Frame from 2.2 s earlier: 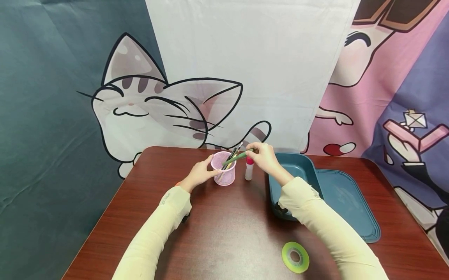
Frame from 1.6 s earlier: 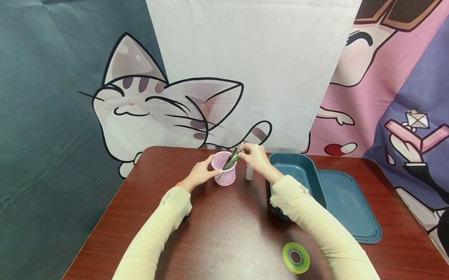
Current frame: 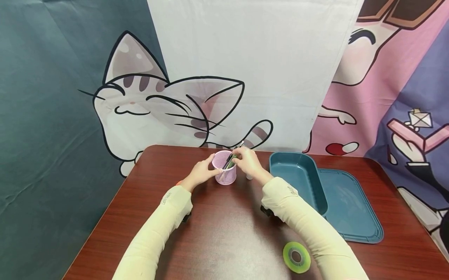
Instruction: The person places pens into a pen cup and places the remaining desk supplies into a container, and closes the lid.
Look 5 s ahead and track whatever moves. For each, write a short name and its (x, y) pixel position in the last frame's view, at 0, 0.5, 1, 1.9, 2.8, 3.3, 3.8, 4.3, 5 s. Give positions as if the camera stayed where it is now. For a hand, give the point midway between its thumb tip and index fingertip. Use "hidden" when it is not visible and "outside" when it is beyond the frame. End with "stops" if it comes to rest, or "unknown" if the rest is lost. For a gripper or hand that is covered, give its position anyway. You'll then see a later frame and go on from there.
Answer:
left hand: (218, 162) (218, 162) (218, 162) (218, 162) (217, 162) (216, 162) (209, 165) (197, 178) (183, 188)
right hand: (232, 157) (240, 155) (254, 157) (285, 162) (314, 168) (321, 174) stops

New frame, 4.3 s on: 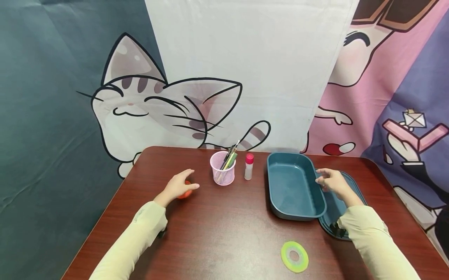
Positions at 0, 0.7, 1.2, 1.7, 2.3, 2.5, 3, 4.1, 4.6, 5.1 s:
orange tape roll: (184, 190) (183, 189) (183, 189) (183, 190) (190, 188) (196, 188) (217, 188) (261, 185) (277, 186) (289, 188)
left hand: (195, 178) (182, 189) (181, 190) (182, 190) (189, 189) (194, 189) (217, 189) (261, 187) (277, 188) (289, 190)

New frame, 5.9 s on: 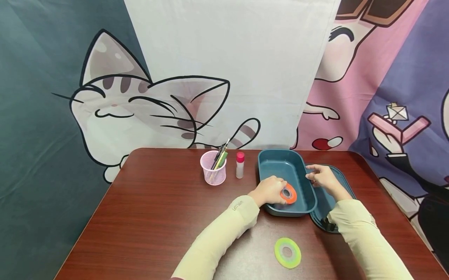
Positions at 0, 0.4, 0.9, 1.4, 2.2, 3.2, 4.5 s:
green tape roll: (288, 253) (288, 253) (288, 253) (288, 253) (288, 253) (288, 252) (288, 200)
left hand: (287, 195) (287, 196) (288, 194) (290, 203) (295, 242) (289, 256) (289, 205)

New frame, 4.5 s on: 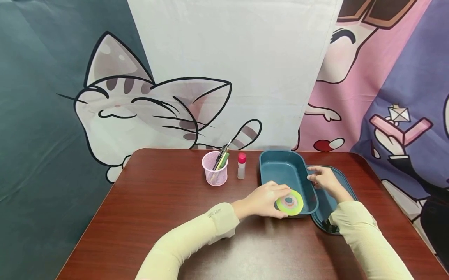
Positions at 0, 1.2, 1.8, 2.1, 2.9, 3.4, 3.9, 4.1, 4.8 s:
green tape roll: (289, 201) (280, 179) (279, 182) stops
left hand: (291, 206) (281, 182) (279, 179) (280, 176) (255, 151) (246, 153) (242, 159) stops

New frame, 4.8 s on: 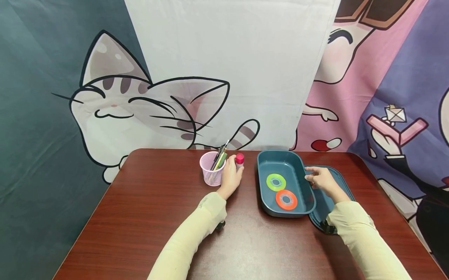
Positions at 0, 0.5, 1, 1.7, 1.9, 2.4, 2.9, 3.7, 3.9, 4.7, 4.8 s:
glue stick with red cap: (239, 166) (249, 158) (261, 158) (268, 174) (268, 177) (269, 181) (271, 186) (274, 189) (274, 189) (269, 188) (269, 188)
left hand: (239, 161) (249, 152) (262, 152) (270, 167) (270, 171) (270, 174) (273, 179) (275, 183) (276, 181) (270, 177) (270, 177)

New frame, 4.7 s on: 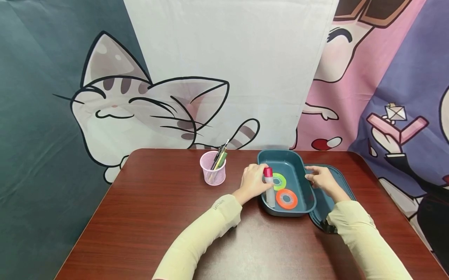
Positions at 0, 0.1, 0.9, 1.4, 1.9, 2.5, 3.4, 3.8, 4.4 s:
left hand: (271, 176) (270, 176) (268, 180) (266, 183) (268, 177) (259, 171) stops
right hand: (306, 172) (306, 172) (307, 172) (306, 172) (310, 170) (337, 178) (358, 198) stops

